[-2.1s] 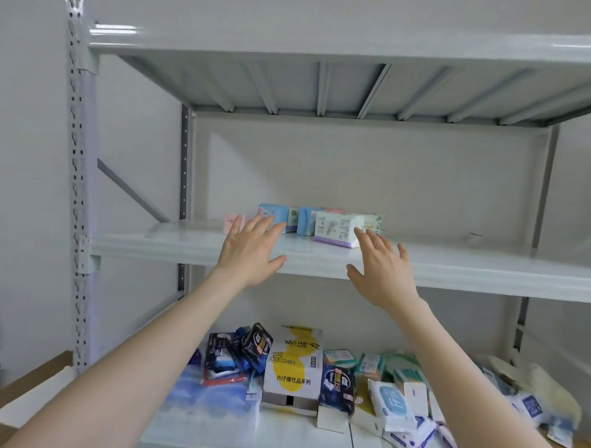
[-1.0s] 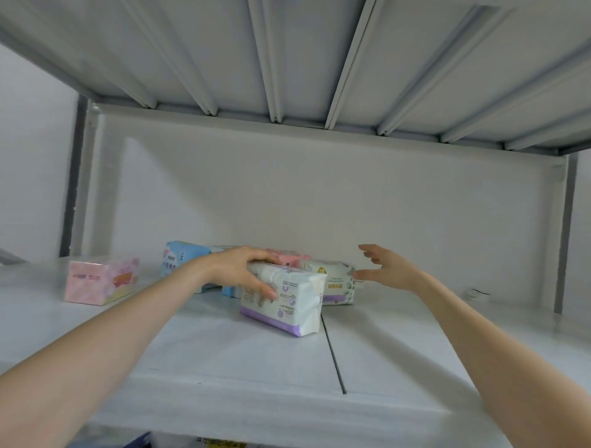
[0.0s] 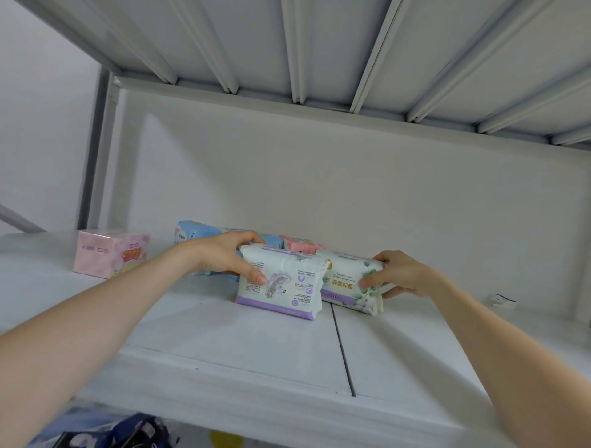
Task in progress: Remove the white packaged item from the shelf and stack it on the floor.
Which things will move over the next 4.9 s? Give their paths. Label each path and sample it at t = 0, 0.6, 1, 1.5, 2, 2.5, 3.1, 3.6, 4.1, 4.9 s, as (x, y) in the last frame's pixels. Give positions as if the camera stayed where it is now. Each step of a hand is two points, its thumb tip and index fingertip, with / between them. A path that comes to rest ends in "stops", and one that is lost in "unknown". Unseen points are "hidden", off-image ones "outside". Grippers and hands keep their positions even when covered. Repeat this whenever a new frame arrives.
white and purple pad pack: (283, 282) (261, 273) (242, 280) (149, 427) hidden hidden hidden hidden hidden hidden
white and purple pad pack: (351, 282) (367, 277) (385, 280) outside hidden hidden hidden hidden hidden hidden
left hand: (263, 284)/(267, 256) (245, 278)/(241, 245) (222, 292)/(225, 244) (113, 445)/(138, 302) unknown
right hand: (361, 290)/(368, 272) (379, 284)/(398, 268) (401, 289)/(430, 271) outside/(553, 382) unknown

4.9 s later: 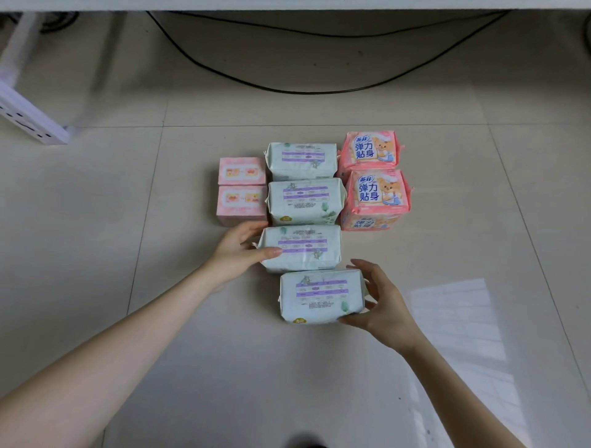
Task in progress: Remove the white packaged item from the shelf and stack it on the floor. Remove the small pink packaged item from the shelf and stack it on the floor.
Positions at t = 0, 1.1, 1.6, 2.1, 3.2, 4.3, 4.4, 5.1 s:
white and purple pad pack: (321, 296) (302, 288) stops
left hand: (277, 253)/(269, 225) (268, 249)/(266, 237) (222, 274)/(216, 229) unknown
right hand: (336, 319)/(349, 267) (328, 313)/(351, 267) (368, 325)/(377, 251) unknown

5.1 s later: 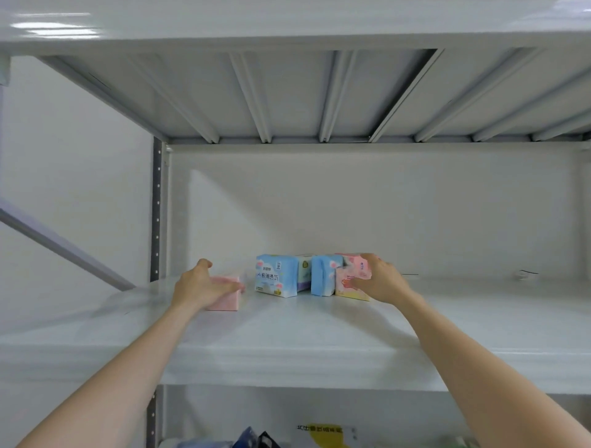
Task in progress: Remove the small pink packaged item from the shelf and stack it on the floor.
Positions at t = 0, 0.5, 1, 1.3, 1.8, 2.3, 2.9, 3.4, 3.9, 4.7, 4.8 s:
small pink box: (225, 293) (229, 291) (248, 297) (255, 302) (254, 293) (269, 350) outside hidden hidden hidden hidden
small pink box: (352, 284) (355, 284) (344, 293) (337, 300) (342, 301) (402, 345) outside hidden hidden hidden hidden
left hand: (243, 283)/(210, 266) (229, 284)/(212, 271) (226, 296)/(228, 282) (232, 306)/(240, 289) (230, 299)/(235, 280) (236, 368)/(240, 326) outside unknown
right hand: (349, 282)/(358, 259) (352, 283)/(368, 261) (347, 294)/(357, 276) (342, 301)/(352, 284) (351, 303)/(363, 294) (418, 345)/(432, 336) outside unknown

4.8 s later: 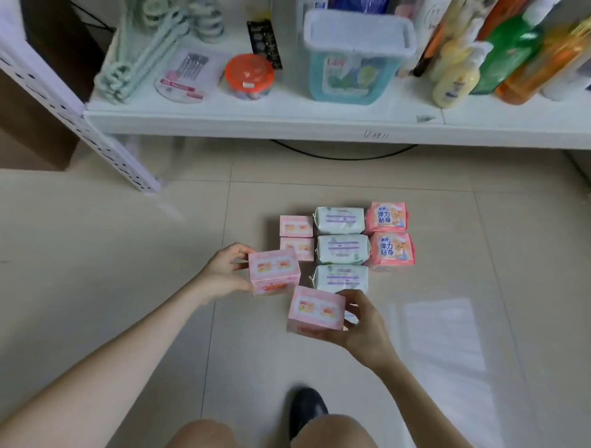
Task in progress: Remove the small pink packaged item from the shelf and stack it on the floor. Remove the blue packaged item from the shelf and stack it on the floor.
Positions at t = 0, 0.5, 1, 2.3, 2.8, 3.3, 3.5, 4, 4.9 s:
small pink box: (274, 271) (278, 276) (280, 276) (291, 272) (291, 270) (291, 270) (291, 270) (291, 270) hidden
small pink box: (316, 311) (294, 307) (286, 305) (290, 298) (292, 297) (292, 297) (292, 297) (292, 297) hidden
left hand: (256, 293)/(255, 260) (261, 288)/(264, 262) (269, 288)/(270, 262) (278, 273)/(277, 274) (261, 275)/(256, 266) (237, 305)/(237, 270) (224, 312)/(228, 261) unknown
right hand: (313, 335)/(335, 302) (298, 325)/(312, 294) (291, 316)/(303, 291) (303, 307)/(316, 285) (301, 309)/(314, 283) (313, 316)/(328, 270) (334, 314)/(353, 245) unknown

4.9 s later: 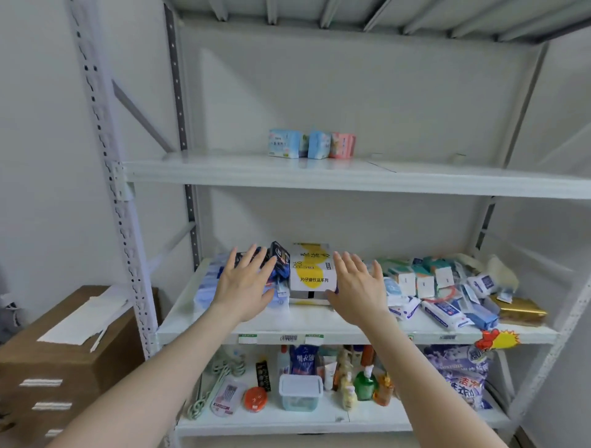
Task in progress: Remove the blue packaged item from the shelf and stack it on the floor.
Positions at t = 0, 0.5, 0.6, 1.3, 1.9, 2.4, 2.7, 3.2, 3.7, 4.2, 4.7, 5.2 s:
blue pad pack: (284, 143) (284, 143) (284, 143) (284, 143) (284, 143) (285, 146) (284, 146) (290, 145) (293, 130) (331, 152) (371, 290) (381, 420)
blue pad pack: (319, 145) (319, 145) (319, 145) (319, 145) (319, 145) (321, 146) (323, 146) (329, 147) (355, 131) (405, 155) (461, 293) (466, 441)
left hand: (275, 284)/(274, 250) (321, 194)/(314, 161) (322, 180)/(316, 147) (296, 141)/(300, 111) (281, 141)/(285, 124) (282, 143)/(281, 135) (282, 142)/(277, 138) (291, 143)/(284, 139) (290, 130)/(281, 127) (325, 150)/(324, 142) (369, 291)/(355, 280) (385, 427)/(371, 410)
right hand: (324, 284)/(336, 246) (367, 205)/(379, 166) (369, 192)/(379, 156) (346, 151)/(346, 124) (331, 140)/(321, 119) (323, 147)/(316, 139) (321, 146)/(318, 140) (325, 145)/(328, 140) (353, 130)/(364, 126) (401, 155)/(409, 148) (456, 294)/(470, 284) outside/(465, 422)

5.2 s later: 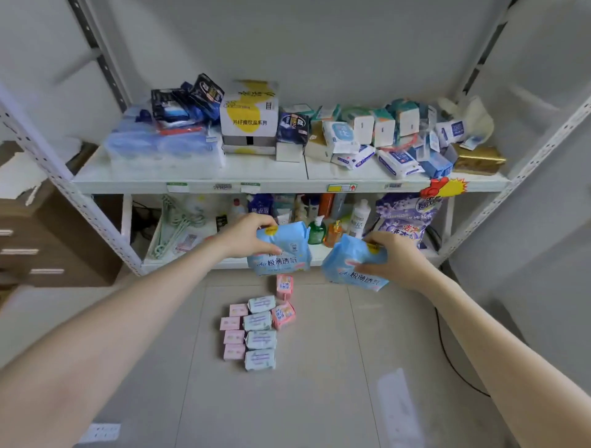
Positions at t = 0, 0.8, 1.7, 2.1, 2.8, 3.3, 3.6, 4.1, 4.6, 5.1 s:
blue pad pack: (280, 248) (304, 285) (307, 298) stops
blue pad pack: (356, 262) (330, 311) (316, 314) (316, 313) (310, 308) stops
left hand: (282, 254)/(272, 240) (303, 288)/(296, 282) (306, 299)/(304, 295) (308, 300)/(309, 295) (308, 296)/(309, 295) (308, 297)/(309, 296) (309, 295)/(310, 292) (301, 292)/(302, 285) (291, 299)/(294, 286) (291, 272)/(291, 251)
right hand: (354, 269)/(362, 248) (333, 320)/(336, 310) (318, 322)/(319, 313) (316, 322)/(321, 308) (308, 316)/(320, 299) (308, 317)/(318, 299) (309, 317)/(319, 300) (317, 314)/(326, 301) (322, 308)/(328, 291) (328, 272)/(336, 249)

